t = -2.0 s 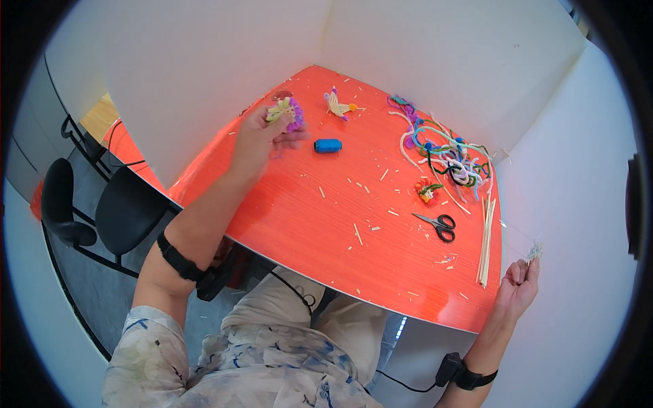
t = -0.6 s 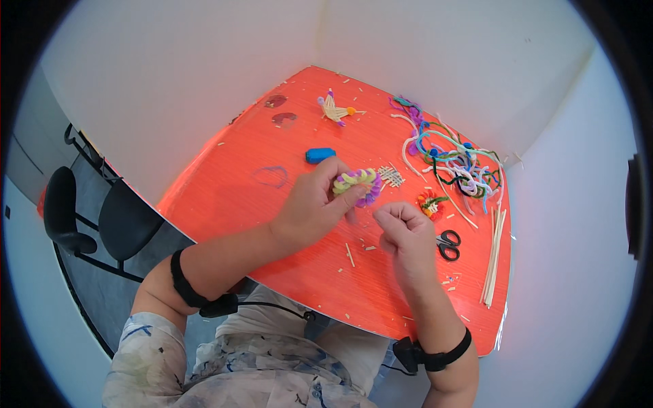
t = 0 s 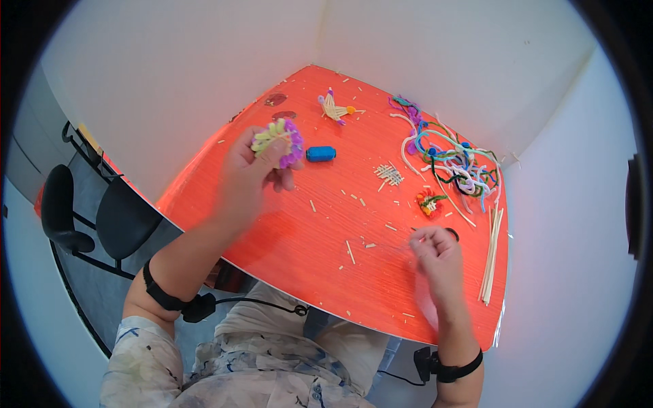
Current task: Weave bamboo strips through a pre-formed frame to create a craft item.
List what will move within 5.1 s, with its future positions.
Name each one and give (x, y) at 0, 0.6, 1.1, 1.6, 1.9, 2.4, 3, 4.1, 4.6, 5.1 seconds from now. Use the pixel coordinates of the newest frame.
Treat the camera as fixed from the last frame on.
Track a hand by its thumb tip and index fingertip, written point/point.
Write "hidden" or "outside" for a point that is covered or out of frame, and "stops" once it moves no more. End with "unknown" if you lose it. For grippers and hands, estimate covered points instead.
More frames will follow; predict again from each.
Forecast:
yellow and purple woven craft piece: (280, 142) (238, 142) (219, 133) (155, 87) (171, 94) (255, 155) (255, 175) stops
small woven bamboo lattice: (389, 175) (389, 175) (389, 175) (393, 213) (461, 212) (455, 229) (414, 249) (417, 254) (426, 259) (431, 251)
left hand: (282, 139)/(283, 143) (236, 134)/(239, 137) (210, 122)/(225, 129) (151, 93)/(164, 89) (166, 97)/(176, 93) (259, 146)/(257, 151) (382, 264)/(389, 228) (376, 239)/(369, 244) (401, 263)/(409, 250) (399, 266)/(400, 251)
right hand: (410, 246)/(410, 243) (443, 222)/(443, 222) (391, 220)/(397, 184) (416, 217)/(413, 225) (469, 202)/(463, 208) (459, 214)/(457, 223) (417, 232)/(415, 243) (428, 252)/(427, 258) (441, 253)/(437, 261) (444, 251)/(441, 257)

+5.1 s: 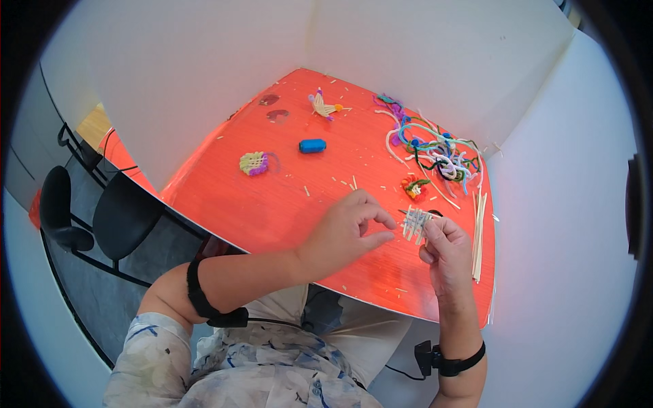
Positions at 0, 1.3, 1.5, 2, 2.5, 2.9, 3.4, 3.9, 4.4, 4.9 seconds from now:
small woven bamboo lattice: (416, 224) (431, 243) (412, 262) (397, 274) (375, 289) (381, 294) (376, 298) (401, 276) (401, 275) (387, 290)
left hand: (388, 238)/(388, 224) (367, 237)/(362, 237) (364, 216)/(357, 217) (364, 204)/(360, 204) (396, 223)/(393, 218) (383, 221)/(377, 217) (397, 245)/(393, 240) (347, 221)/(343, 221) (344, 246)/(344, 236) (381, 265)/(375, 262)
right hand: (429, 222)/(426, 229) (441, 229)/(438, 238) (423, 245)/(421, 255) (408, 261)/(409, 265) (384, 280)/(387, 277) (389, 281)/(392, 280) (381, 288)/(383, 287) (408, 269)/(408, 272) (410, 265)/(410, 268) (396, 278)/(396, 280)

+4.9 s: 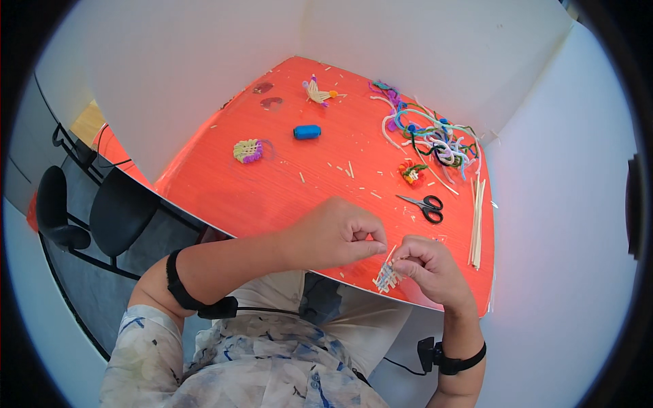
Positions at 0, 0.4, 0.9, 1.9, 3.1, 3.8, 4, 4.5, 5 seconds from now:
yellow and purple woven craft piece: (248, 151) (248, 151) (248, 151) (248, 151) (248, 151) (307, 179) (295, 172) (257, 146) (252, 145)
small woven bamboo lattice: (387, 276) (383, 294) (389, 280) (415, 241) (487, 236) (494, 234) (495, 239) (479, 243) (483, 246)
thin blue thread: (269, 149) (271, 149) (270, 150) (269, 151) (282, 157) hidden hidden hidden hidden
left hand: (380, 250)/(374, 248) (374, 208)/(367, 215) (335, 158)/(307, 166) (257, 151)/(233, 170) (205, 257)/(225, 255) (306, 194)/(313, 163) (293, 183)/(299, 162) (254, 158)/(258, 137) (251, 158)/(254, 131)
right hand: (396, 264)/(395, 267) (387, 282)/(389, 284) (391, 270)/(394, 275) (425, 234)/(428, 247) (494, 234)/(488, 239) (502, 230)/(495, 232) (505, 233)/(498, 239) (491, 236)/(488, 248) (495, 239)/(492, 253)

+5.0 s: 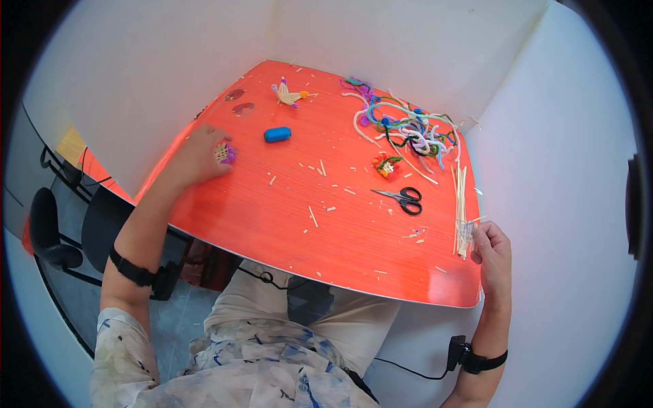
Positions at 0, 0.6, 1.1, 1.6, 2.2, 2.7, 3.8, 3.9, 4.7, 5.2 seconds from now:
small woven bamboo lattice: (466, 235) (443, 245) (444, 244) (443, 244) (423, 240) (404, 238) (378, 264) (377, 264) (392, 261) (395, 264)
left hand: (226, 166)/(227, 139) (382, 235)/(402, 214) (381, 246)/(380, 240) (388, 243)/(386, 261) (387, 258)/(385, 248) (369, 216)/(367, 213) (376, 190)/(370, 190) (378, 191)/(373, 191) (365, 228)/(368, 221) (387, 254)/(391, 247)
right hand: (478, 226)/(476, 241) (455, 235)/(455, 247) (454, 234)/(453, 245) (454, 233)/(454, 244) (437, 230)/(435, 238) (417, 232)/(420, 237) (392, 258)/(398, 255) (391, 258)/(397, 255) (403, 255)/(408, 256) (405, 257)/(408, 258)

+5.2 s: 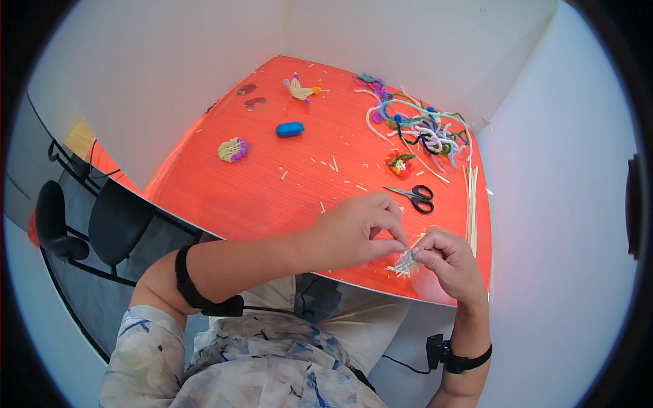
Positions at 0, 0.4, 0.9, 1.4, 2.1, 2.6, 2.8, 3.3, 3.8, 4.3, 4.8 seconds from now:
yellow and purple woven craft piece: (233, 150) (233, 150) (233, 150) (233, 150) (233, 150) (233, 150) (233, 150) (233, 150) (233, 150) (233, 150) (249, 159)
small woven bamboo lattice: (406, 262) (409, 258) (419, 241) (415, 245) (411, 244) (411, 245) (411, 242) (417, 242) (424, 240) (421, 243) (436, 239)
left hand: (399, 252)/(402, 244) (391, 237)/(389, 233) (377, 257)/(374, 253) (371, 262)/(370, 258) (369, 274)/(370, 270) (367, 273)/(366, 271) (369, 278)/(368, 278) (366, 254)/(366, 254) (365, 256)/(366, 256) (359, 254)/(358, 253) (348, 278)/(342, 273)
right hand: (416, 255)/(419, 256) (418, 253)/(422, 256) (430, 236)/(430, 244) (427, 236)/(425, 244) (422, 234)/(423, 247) (420, 235)/(420, 249) (422, 233)/(420, 245) (430, 234)/(431, 247) (440, 229)/(439, 243) (439, 231)/(438, 246) (452, 231)/(450, 244)

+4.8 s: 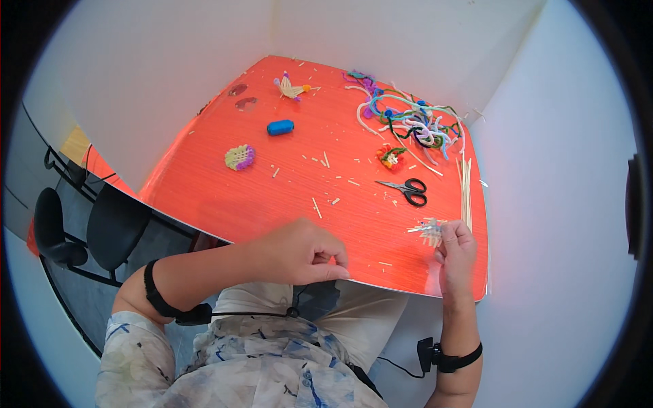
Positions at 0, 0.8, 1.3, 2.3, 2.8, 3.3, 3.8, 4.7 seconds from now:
yellow and purple woven craft piece: (240, 157) (281, 189) stops
small woven bamboo lattice: (430, 232) (455, 212) (451, 216) (411, 227) (403, 234) (414, 220) (417, 214) (441, 198)
left hand: (342, 272)/(335, 268) (152, 246)/(163, 251) (284, 190)/(287, 177) (391, 208)/(387, 212) (372, 147)/(371, 157) (354, 123)/(357, 132) (353, 126)/(359, 137) (322, 131)/(326, 141)
right hand: (446, 222)/(443, 235) (468, 206)/(463, 216) (465, 205)/(463, 217) (422, 211)/(422, 218) (412, 220)/(415, 225) (419, 209)/(427, 219) (423, 206)/(429, 216) (450, 193)/(451, 204)

